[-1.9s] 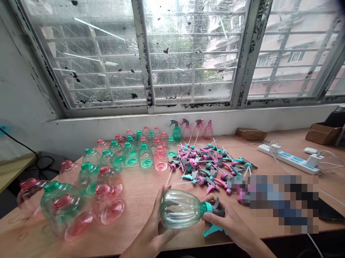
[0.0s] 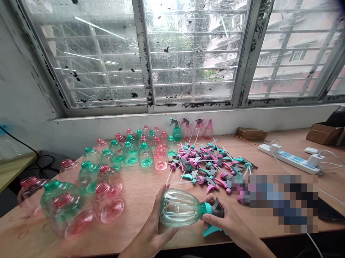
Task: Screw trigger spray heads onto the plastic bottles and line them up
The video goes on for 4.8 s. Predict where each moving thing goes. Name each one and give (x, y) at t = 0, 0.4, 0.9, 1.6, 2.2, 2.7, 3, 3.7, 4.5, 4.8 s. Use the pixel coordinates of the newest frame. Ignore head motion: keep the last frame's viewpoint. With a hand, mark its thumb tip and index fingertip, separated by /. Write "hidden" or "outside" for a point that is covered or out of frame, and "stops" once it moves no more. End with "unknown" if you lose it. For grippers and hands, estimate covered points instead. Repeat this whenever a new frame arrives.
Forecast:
left hand: (176, 224)/(164, 185) (176, 226)/(165, 186) (177, 225)/(165, 186) (176, 224)/(166, 186) (176, 227)/(164, 187) (177, 227)/(165, 187) (176, 225)/(167, 188) (176, 224)/(165, 185) (176, 228)/(167, 196) (174, 228)/(166, 197)

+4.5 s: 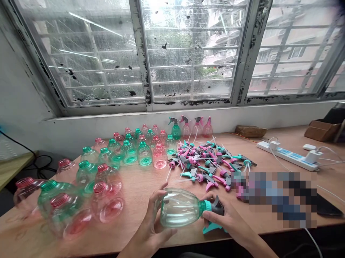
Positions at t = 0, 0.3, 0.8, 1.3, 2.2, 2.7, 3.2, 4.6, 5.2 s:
left hand: (175, 227)/(166, 194) (173, 227)/(165, 195) (174, 226)/(164, 186) (172, 224)/(165, 191) (173, 226)/(165, 190) (175, 228)/(165, 185) (172, 226)/(166, 190) (175, 228)/(165, 187) (175, 229)/(165, 186)

